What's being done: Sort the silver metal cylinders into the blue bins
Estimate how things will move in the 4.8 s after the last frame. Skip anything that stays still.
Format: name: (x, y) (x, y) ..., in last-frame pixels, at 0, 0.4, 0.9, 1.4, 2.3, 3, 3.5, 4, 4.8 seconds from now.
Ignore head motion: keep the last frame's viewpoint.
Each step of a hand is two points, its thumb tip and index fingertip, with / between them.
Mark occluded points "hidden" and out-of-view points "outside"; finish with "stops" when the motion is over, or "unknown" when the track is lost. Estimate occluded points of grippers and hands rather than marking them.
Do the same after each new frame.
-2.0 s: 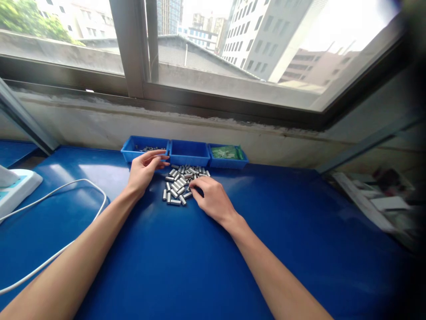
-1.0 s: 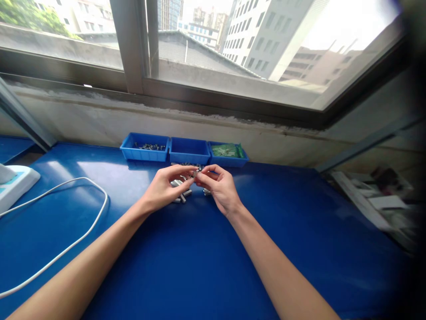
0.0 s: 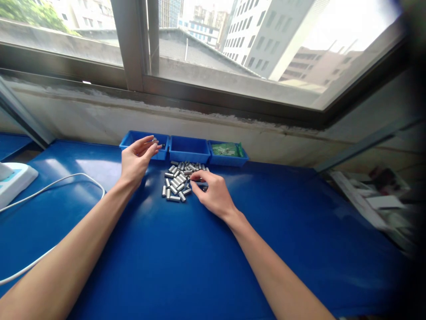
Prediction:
left hand: (159, 144)/(156, 137) (165, 154)/(169, 153) (170, 161)/(174, 161) (171, 164)/(176, 163) (194, 178)/(194, 172) (156, 144)/(153, 136) (176, 167)/(182, 165) (178, 171)/(185, 171) (178, 172)/(185, 171)
right hand: (194, 182)/(190, 180) (192, 185)/(185, 183) (193, 186)/(186, 186) (195, 183)/(190, 179) (194, 174)/(199, 172) (199, 171)/(198, 174) (205, 175)/(202, 173) (194, 187)/(186, 185) (191, 188)/(188, 185)

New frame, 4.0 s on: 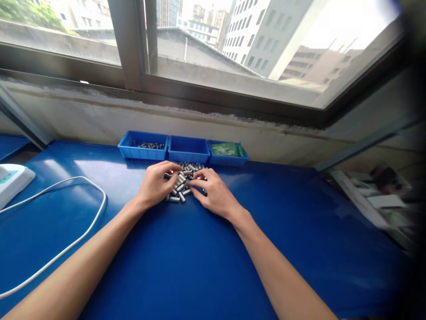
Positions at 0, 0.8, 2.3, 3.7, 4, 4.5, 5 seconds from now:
left hand: (178, 172)/(185, 171) (178, 172)/(185, 172) (194, 179)/(192, 174) (181, 169)/(187, 168) (180, 170)/(187, 168) (180, 169)/(186, 164) (191, 178)/(198, 169)
right hand: (194, 188)/(186, 186) (190, 188)/(188, 185) (193, 173)/(198, 173) (194, 183)/(186, 181) (191, 183)/(185, 182) (195, 171)/(198, 171) (195, 174)/(206, 175)

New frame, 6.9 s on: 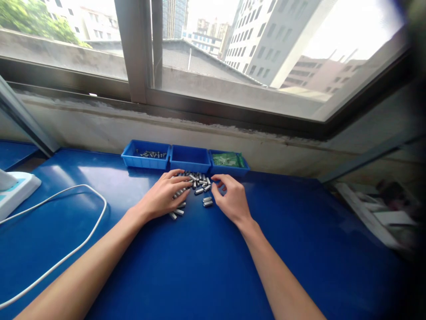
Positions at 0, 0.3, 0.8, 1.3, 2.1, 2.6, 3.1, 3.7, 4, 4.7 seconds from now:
left hand: (188, 192)/(196, 186) (188, 189)/(195, 184) (179, 185)/(182, 179) (181, 184)/(183, 183) (183, 187)/(188, 184) (191, 192)/(197, 181) (191, 183)/(189, 179) (169, 164)/(167, 155) (176, 176)/(181, 171) (176, 177)/(183, 174)
right hand: (215, 183)/(211, 180) (209, 189)/(205, 183) (202, 190)/(199, 184) (202, 202)/(196, 204) (199, 201)/(190, 201) (200, 182)/(209, 182) (199, 180)/(203, 184) (202, 182)/(202, 184) (198, 180)/(193, 176) (195, 184)/(189, 179)

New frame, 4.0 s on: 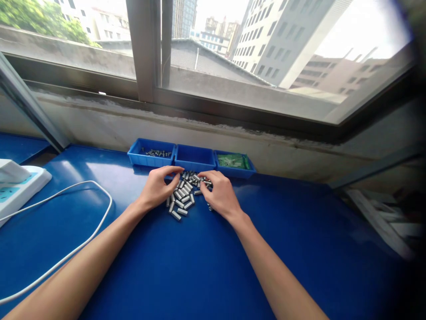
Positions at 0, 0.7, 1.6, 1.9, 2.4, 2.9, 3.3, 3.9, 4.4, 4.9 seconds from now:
small silver metal cylinder: hidden hidden hidden (191, 172) (184, 174) (164, 154) hidden hidden hidden hidden
left hand: (180, 176)/(185, 171) (180, 177)/(186, 174) (179, 177)/(186, 174) (181, 175)/(185, 171) (187, 178)/(185, 173) (166, 156)/(161, 149) (177, 166)/(176, 166) (182, 170)/(181, 171) (186, 178)/(185, 169) (182, 169)/(178, 168)
right hand: (202, 181)/(196, 177) (199, 185)/(193, 179) (199, 184)/(193, 184) (195, 172)/(196, 169) (185, 172)/(188, 171) (197, 180)/(193, 178) (196, 182)/(193, 184) (190, 171)/(187, 170) (184, 173)/(186, 172) (184, 171)/(186, 173)

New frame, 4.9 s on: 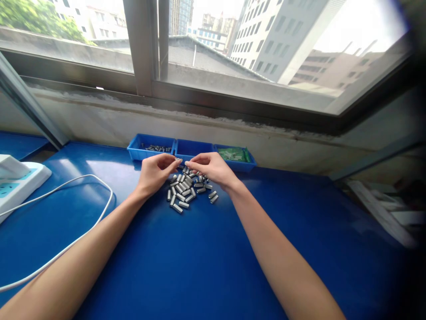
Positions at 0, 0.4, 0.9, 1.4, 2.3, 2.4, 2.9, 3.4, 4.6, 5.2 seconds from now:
small silver metal cylinder: hidden hidden hidden (193, 174) (183, 165) (182, 164) hidden hidden hidden hidden
left hand: (183, 162)/(179, 162) (164, 147)/(162, 149) (183, 164)/(183, 164) (180, 162)/(181, 164) (187, 169)/(185, 162) (185, 168)/(184, 161) (158, 143)/(157, 140) (166, 150)/(169, 149) (172, 156)/(175, 154) (186, 168)/(187, 162)
right hand: (185, 164)/(188, 167) (197, 181)/(195, 179) (198, 182)/(194, 180) (199, 178)/(192, 174) (183, 163)/(186, 158) (182, 162)/(185, 159) (185, 168)/(183, 167) (188, 172)/(182, 172) (182, 170)/(179, 166) (183, 163)/(193, 163)

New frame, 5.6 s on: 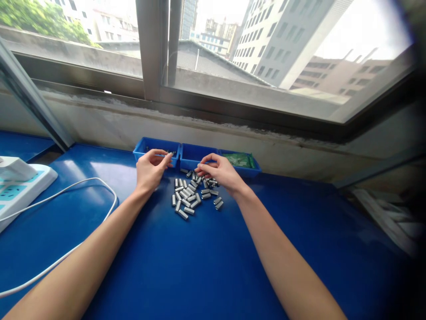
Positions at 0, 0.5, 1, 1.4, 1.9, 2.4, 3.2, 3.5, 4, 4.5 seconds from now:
small silver metal cylinder: hidden hidden hidden (198, 174) (197, 173) (174, 154) hidden hidden hidden hidden
small silver metal cylinder: hidden hidden hidden hidden hidden hidden hidden hidden (196, 174) (195, 164)
left hand: (175, 153)/(170, 155) (174, 152)/(174, 155) (193, 177)/(196, 181) (193, 176)/(192, 185) (193, 177)/(199, 171) (177, 155)/(174, 154) (175, 151)/(177, 156) (175, 152)/(178, 156) (176, 153)/(178, 156) (185, 160)/(187, 161)
right hand: (199, 165)/(202, 164) (201, 179)/(198, 177) (199, 178)/(197, 178) (199, 175)/(203, 173) (198, 174)/(211, 169) (199, 170)/(204, 168) (200, 176)/(196, 175) (201, 177)/(194, 171) (201, 177)/(195, 171) (192, 164)/(198, 161)

